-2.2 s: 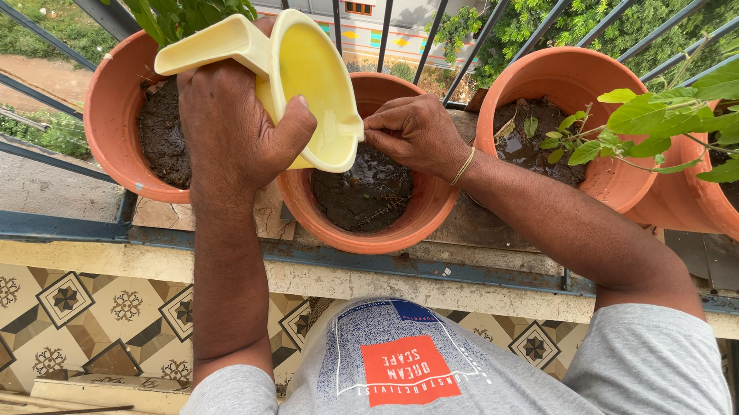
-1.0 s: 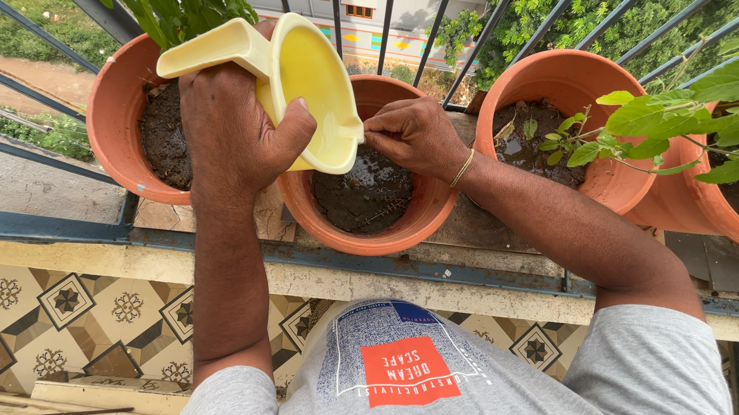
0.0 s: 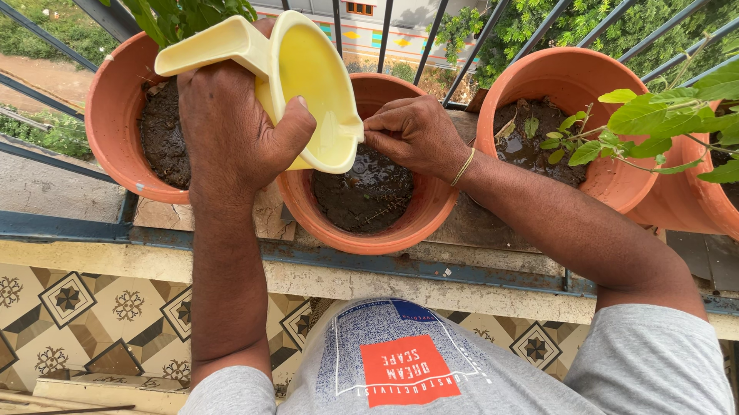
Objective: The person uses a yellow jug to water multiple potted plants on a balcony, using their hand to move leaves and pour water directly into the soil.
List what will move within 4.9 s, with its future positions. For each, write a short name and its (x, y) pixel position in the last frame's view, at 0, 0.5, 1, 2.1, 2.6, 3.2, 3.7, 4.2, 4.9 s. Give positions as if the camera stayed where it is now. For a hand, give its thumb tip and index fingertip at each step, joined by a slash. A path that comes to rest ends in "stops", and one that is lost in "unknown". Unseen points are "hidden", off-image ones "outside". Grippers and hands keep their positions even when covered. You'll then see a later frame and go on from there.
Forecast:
left hand: (300, 110)/(283, 34) (301, 111)/(284, 35) (300, 110)/(283, 34) (297, 112)/(282, 35) (297, 112)/(280, 35) (300, 111)/(282, 33) (303, 112)/(286, 36) (301, 112)/(284, 35) (276, 105)/(264, 28)

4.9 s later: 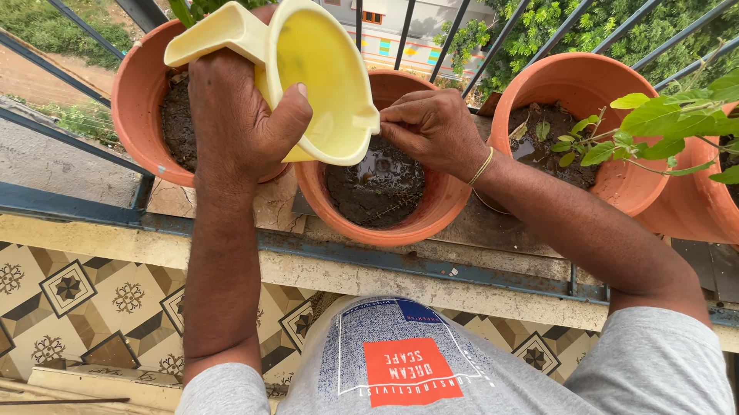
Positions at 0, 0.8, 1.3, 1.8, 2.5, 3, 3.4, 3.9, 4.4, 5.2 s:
yellow plastic jug: (312, 81) (157, 85) (193, 86) (195, 70) (153, 32) (165, 32) stops
left hand: (299, 96)/(291, 21) (109, 84)/(113, 77) unknown
right hand: (377, 130)/(377, 120) (280, 97)/(280, 91) (248, 78)/(252, 77) (254, 74)/(255, 71) (248, 72)/(247, 72) (250, 75)/(251, 74) (254, 77)/(257, 80) (252, 76)/(255, 77) (251, 73)/(250, 72) (252, 74)/(250, 73)

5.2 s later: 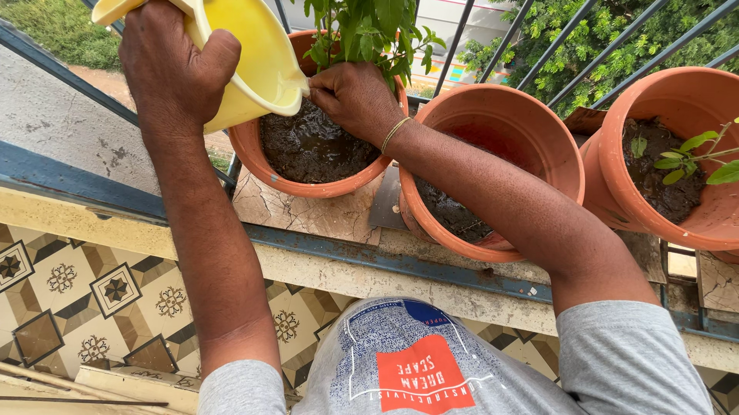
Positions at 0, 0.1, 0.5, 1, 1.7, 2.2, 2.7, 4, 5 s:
yellow plastic jug: (241, 53) (242, 52) (243, 52) (242, 51) (241, 52) (240, 51) (242, 49) (232, 58) (600, 106)
left hand: (217, 37)/(201, 16) (217, 38)/(199, 16) (217, 37)/(201, 16) (215, 35)/(198, 14) (216, 35)/(203, 16) (215, 33)/(200, 14) (218, 34)/(208, 17) (205, 53)/(196, 4) (558, 87)/(531, 30)
right hand: (308, 90)/(306, 89) (310, 90)/(306, 88) (308, 91)/(308, 91) (307, 91)/(308, 90) (308, 92)/(310, 93) (308, 89)/(309, 93) (307, 91)/(310, 92) (308, 96)/(303, 92) (726, 145)/(702, 123)

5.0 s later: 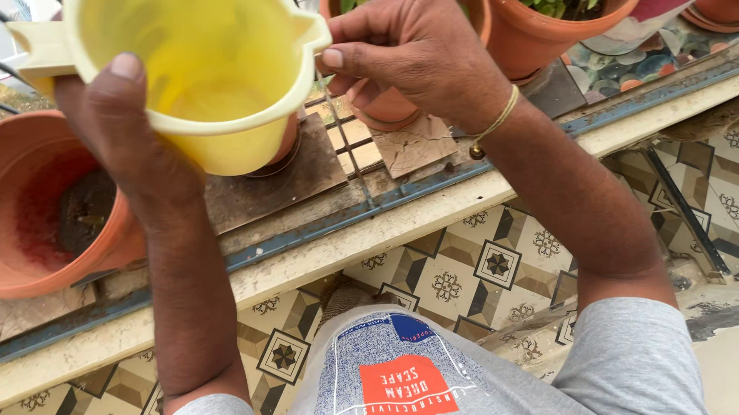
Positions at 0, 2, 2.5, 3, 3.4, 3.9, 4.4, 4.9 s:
yellow plastic jug: (202, 69) outside outside outside outside (364, 1) outside outside
left hand: (120, 75)/(90, 21) outside outside outside outside outside outside outside
right hand: (333, 56)/(319, 41) (427, 4)/(424, 9) (418, 12)/(416, 19) (419, 12)/(414, 21) (417, 17)/(409, 23) (415, 18)/(407, 24) (409, 26)/(404, 36) (409, 32)/(404, 40)

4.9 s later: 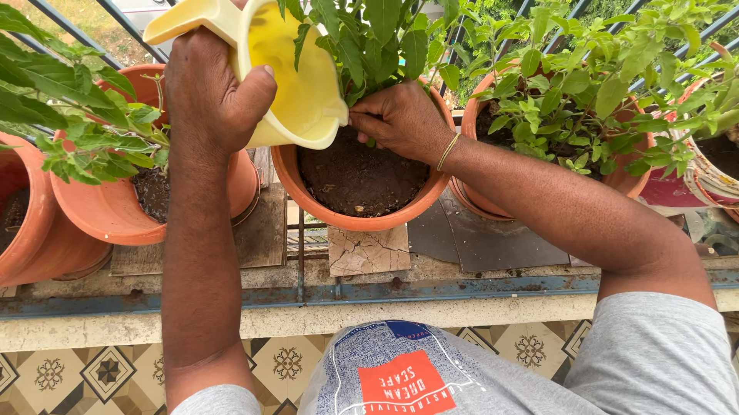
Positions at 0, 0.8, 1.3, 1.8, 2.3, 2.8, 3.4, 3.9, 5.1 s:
left hand: (263, 78)/(261, 19) (261, 67)/(260, 30) (263, 64)/(260, 29) (269, 64)/(266, 29) (268, 62)/(267, 23) (269, 63)/(266, 26) (267, 66)/(261, 23) (274, 66)/(265, 30) (304, 42)/(252, 31)
right hand: (351, 118)/(350, 122) (349, 119)/(352, 124) (349, 119)/(353, 124) (349, 120)/(352, 124) (351, 120)/(352, 122) (350, 118)/(352, 123) (349, 117)/(351, 123) (342, 133)/(342, 108) (354, 103)/(351, 114)

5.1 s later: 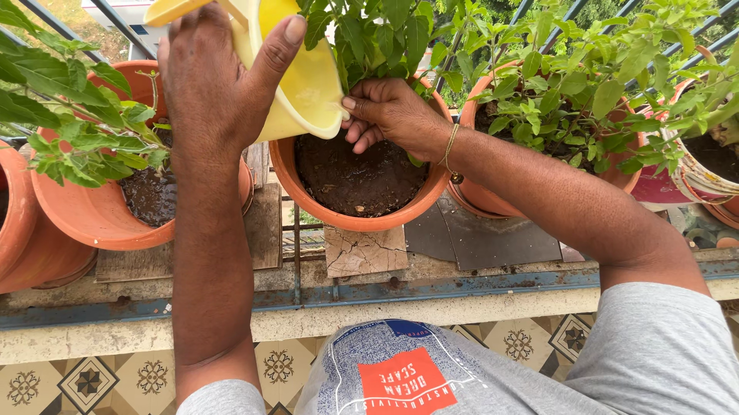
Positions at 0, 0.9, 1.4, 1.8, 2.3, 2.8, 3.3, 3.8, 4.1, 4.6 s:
yellow plastic jug: (291, 71) (266, 82) (261, 81) (268, 79) (282, 80) (277, 64) (285, 63) stops
left hand: (298, 37)/(244, 24) outside/(456, 407) unknown
right hand: (346, 101)/(343, 112) (352, 103)/(347, 115) (349, 102)/(344, 115) (348, 104)/(345, 116) (347, 103)/(344, 115) (348, 108)/(338, 119) (357, 109)/(352, 119) (351, 119)/(346, 117) stops

